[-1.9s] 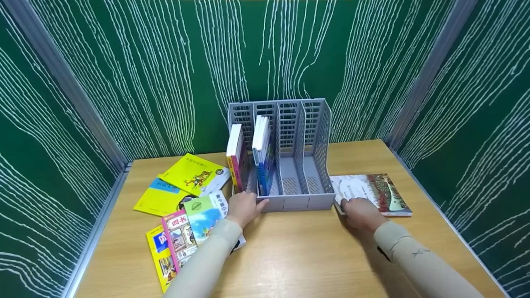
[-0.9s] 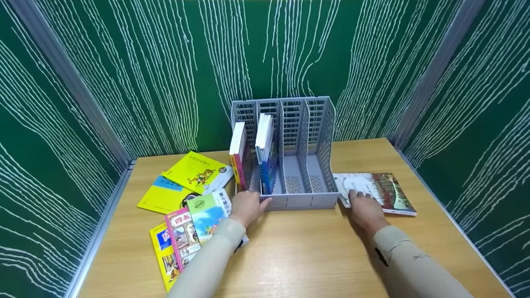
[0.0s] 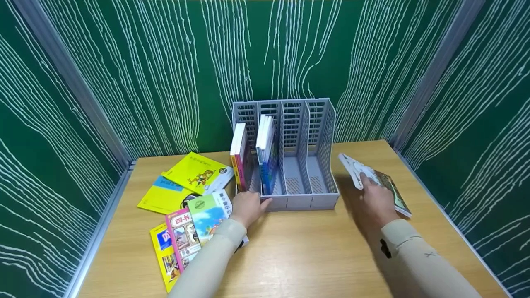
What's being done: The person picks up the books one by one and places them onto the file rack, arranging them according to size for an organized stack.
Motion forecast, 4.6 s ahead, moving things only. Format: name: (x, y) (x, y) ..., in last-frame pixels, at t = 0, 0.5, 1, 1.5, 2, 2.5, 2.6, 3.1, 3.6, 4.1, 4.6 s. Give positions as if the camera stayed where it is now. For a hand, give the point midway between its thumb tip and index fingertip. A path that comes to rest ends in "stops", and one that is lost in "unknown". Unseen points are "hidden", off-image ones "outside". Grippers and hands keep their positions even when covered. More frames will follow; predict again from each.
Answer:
white book with brown illustrated cover: (375, 181) (369, 170) (368, 164) (366, 158) (366, 152) (364, 143) (363, 143) (357, 140) (349, 146) (344, 151) (347, 155)
left hand: (274, 202) (275, 202) (275, 202) (275, 202) (275, 202) (275, 202) (275, 202) (275, 201) (275, 202) (275, 197) (278, 191)
right hand: (373, 182) (380, 171) (383, 168) (382, 161) (381, 155) (380, 148) (380, 147) (376, 147) (367, 153) (363, 156) (369, 156)

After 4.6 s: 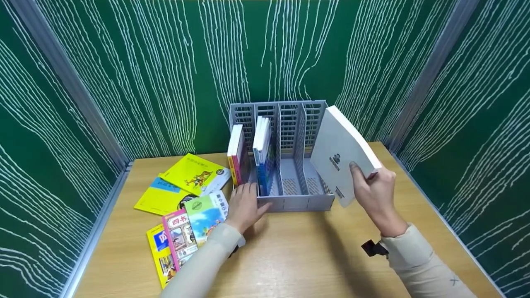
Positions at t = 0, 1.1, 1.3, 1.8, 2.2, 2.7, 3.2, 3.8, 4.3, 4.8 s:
white book with brown illustrated cover: (342, 156) (332, 160) (330, 160) (327, 163) (322, 167) (317, 170) (311, 164) (306, 146) (303, 130) (281, 126)
left hand: (274, 192) (303, 184) (312, 188) (320, 187) (316, 180) (317, 175) (313, 169) (304, 153) (296, 149) (283, 151)
right hand: (364, 156) (359, 160) (358, 163) (360, 168) (357, 172) (355, 173) (348, 167) (333, 171) (324, 182) (316, 192)

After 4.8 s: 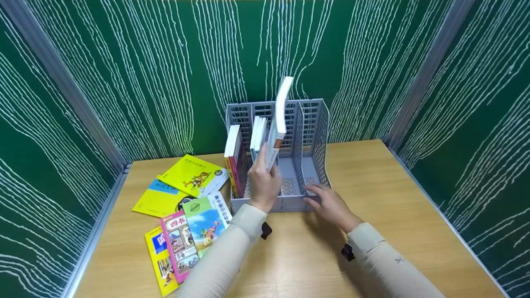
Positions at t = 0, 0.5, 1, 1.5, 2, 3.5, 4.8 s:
white book with brown illustrated cover: (277, 126) (266, 131) (266, 139) (268, 136) (271, 139) (268, 155) (268, 162)
left hand: (280, 151) (277, 154) (279, 162) (284, 155) (286, 154) (282, 178) (267, 180)

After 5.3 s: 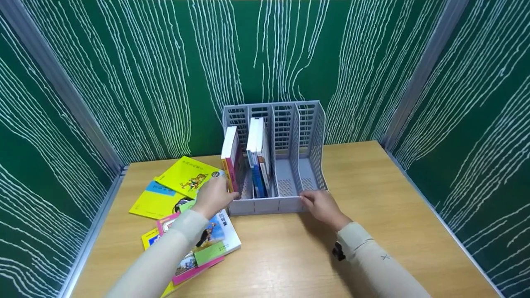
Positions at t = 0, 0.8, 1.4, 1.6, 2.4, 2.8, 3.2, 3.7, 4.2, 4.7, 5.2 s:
light green book with blue picture: (213, 230) (213, 230) (213, 230) (210, 227) (211, 228) (212, 227) (213, 226) (211, 230) (212, 229) (204, 216) (196, 196)
left hand: (247, 187) (220, 202) (208, 208) (205, 210) (203, 207) (202, 202) (207, 199) (203, 207) (206, 203) (201, 191) (191, 178)

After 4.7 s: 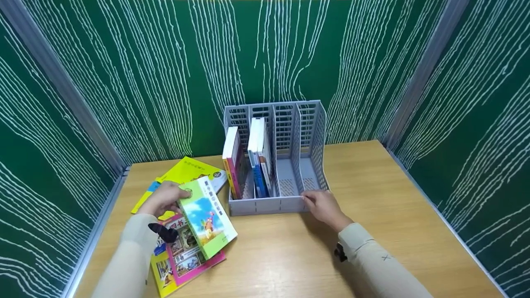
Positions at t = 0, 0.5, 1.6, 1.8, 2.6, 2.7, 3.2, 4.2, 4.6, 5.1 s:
light green book with blue picture: (205, 217) (196, 197) (199, 170) (207, 166) (239, 158) (243, 158) (259, 162) (281, 171) (289, 174) (290, 175)
left hand: (203, 191) (192, 178) (188, 149) (193, 146) (222, 148) (227, 150) (245, 159) (263, 173) (271, 176) (275, 173)
right hand: (311, 195) (312, 195) (313, 184) (313, 178) (298, 166) (295, 168) (280, 182) (287, 182) (291, 177) (294, 175)

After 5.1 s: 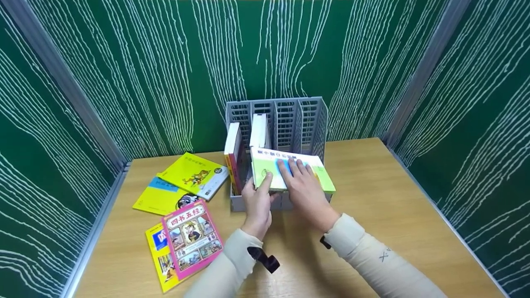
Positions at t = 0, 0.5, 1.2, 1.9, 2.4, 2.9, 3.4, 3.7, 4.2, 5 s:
light green book with blue picture: (291, 171) (295, 156) (299, 139) (296, 148) (289, 149) (287, 151) (282, 152) (282, 154) (287, 154) (291, 159)
left hand: (277, 169) (268, 164) (266, 172) (270, 189) (268, 195) (268, 195) (268, 195) (268, 196) (267, 193) (241, 181)
right hand: (296, 171) (306, 157) (310, 142) (305, 147) (298, 152) (295, 156) (290, 158) (291, 161) (293, 163) (312, 162)

